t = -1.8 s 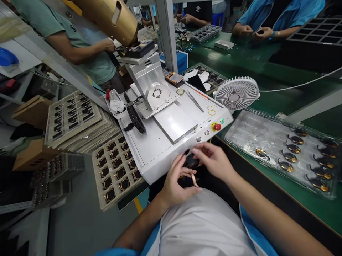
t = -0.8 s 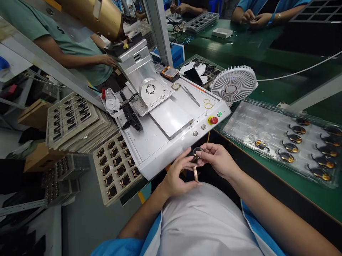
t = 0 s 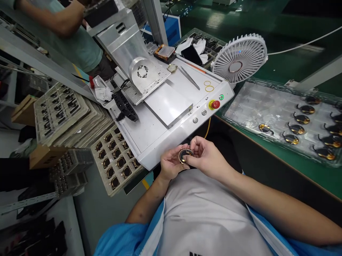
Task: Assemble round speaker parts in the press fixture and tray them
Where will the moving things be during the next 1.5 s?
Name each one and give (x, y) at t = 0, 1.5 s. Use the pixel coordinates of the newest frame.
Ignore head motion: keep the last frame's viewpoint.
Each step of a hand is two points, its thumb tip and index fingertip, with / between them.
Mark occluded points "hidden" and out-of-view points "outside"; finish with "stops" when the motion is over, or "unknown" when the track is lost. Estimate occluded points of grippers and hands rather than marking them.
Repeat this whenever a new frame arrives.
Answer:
rose-gold round case: (185, 156) (181, 151)
left hand: (189, 169)/(180, 147) (187, 159)/(178, 141)
right hand: (184, 159)/(193, 151) (186, 101)/(196, 105)

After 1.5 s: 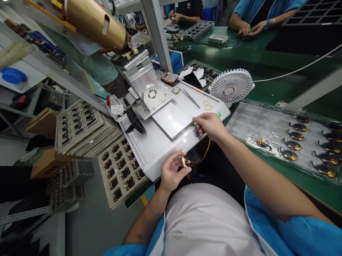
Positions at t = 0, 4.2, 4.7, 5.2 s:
rose-gold round case: hidden (136, 64) (131, 32) (219, 102)
rose-gold round case: hidden (115, 158) (93, 85) (143, 61)
left hand: (190, 170)/(182, 152) (135, 161)/(124, 150) (113, 96)/(114, 96) (158, 78)/(153, 75)
right hand: (189, 118)/(198, 121) (160, 74)/(161, 67) (137, 47)/(140, 39) (220, 107)/(220, 101)

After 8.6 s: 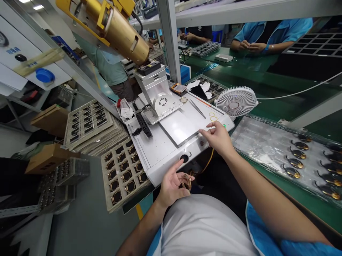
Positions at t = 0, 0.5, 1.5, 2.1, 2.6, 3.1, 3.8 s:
rose-gold round case: (187, 183) (199, 186) (188, 174) (190, 177) (189, 178) (185, 168) (187, 168)
black round disc with flex cable: (184, 159) (201, 155) (192, 172) (193, 172) (192, 170) (188, 165) (181, 168)
left hand: (191, 196)/(183, 160) (208, 203)/(198, 166) (193, 188)/(186, 165) (193, 191)/(186, 168) (194, 189)/(185, 170) (186, 175)/(183, 161) (194, 176)/(183, 157)
right hand: (196, 132)/(206, 131) (196, 158)/(195, 158) (188, 175)/(197, 173) (189, 178)/(196, 169) (184, 179)/(195, 178) (186, 148)/(195, 148) (187, 173)/(194, 174)

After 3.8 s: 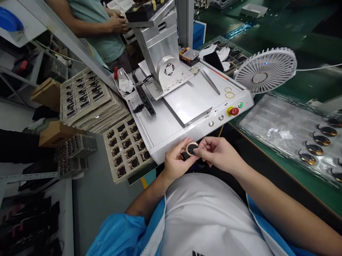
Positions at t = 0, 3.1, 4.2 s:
rose-gold round case: hidden (112, 118) (170, 1)
left hand: (199, 157)/(189, 136) (112, 119)/(115, 122) (191, 54)/(183, 12)
right hand: (192, 153)/(199, 155) (225, 66)/(226, 65) (237, 115)/(240, 100)

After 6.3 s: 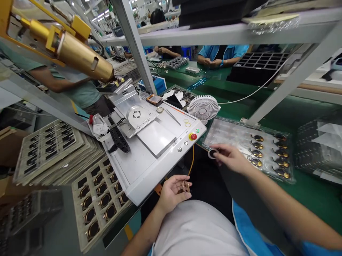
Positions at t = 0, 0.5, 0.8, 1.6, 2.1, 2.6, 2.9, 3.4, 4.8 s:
rose-gold round case: (185, 187) (176, 198) (172, 196) (169, 197) (185, 197) (183, 194) (171, 187) (172, 190) (163, 186)
black round disc with flex cable: (213, 154) (182, 176) (179, 178) (165, 172) (180, 167) (182, 171) (179, 183) (172, 190) (164, 186)
left hand: (192, 197)/(187, 179) (176, 215)/(178, 177) (171, 211)/(175, 178) (177, 208)/(163, 174) (193, 210)/(182, 178) (190, 208)/(185, 182) (176, 199)/(169, 178) (177, 204)/(168, 181) (168, 196)/(161, 181)
right hand: (214, 152)/(209, 146) (183, 175)/(175, 171) (182, 177)/(178, 180) (175, 144)/(179, 142) (176, 169)/(177, 169) (178, 176)/(183, 174) (175, 184)/(181, 184) (170, 194)/(178, 185) (168, 148)/(178, 148)

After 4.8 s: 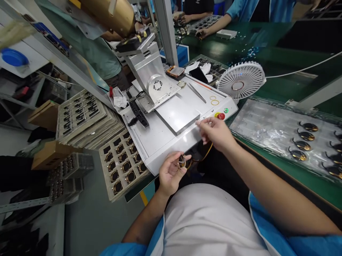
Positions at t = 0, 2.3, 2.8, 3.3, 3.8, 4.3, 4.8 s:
rose-gold round case: hidden (153, 47) (153, 47) (153, 47) (151, 47) (206, 50) (222, 131)
rose-gold round case: hidden hidden hidden (116, 151) (92, 72) (150, 44) (147, 21)
left hand: (186, 171)/(180, 156) (142, 156)/(145, 154) (121, 153)/(123, 154) (122, 148)/(119, 152) (104, 89)/(108, 96) (166, 59)/(161, 55) (148, 113)/(146, 86)

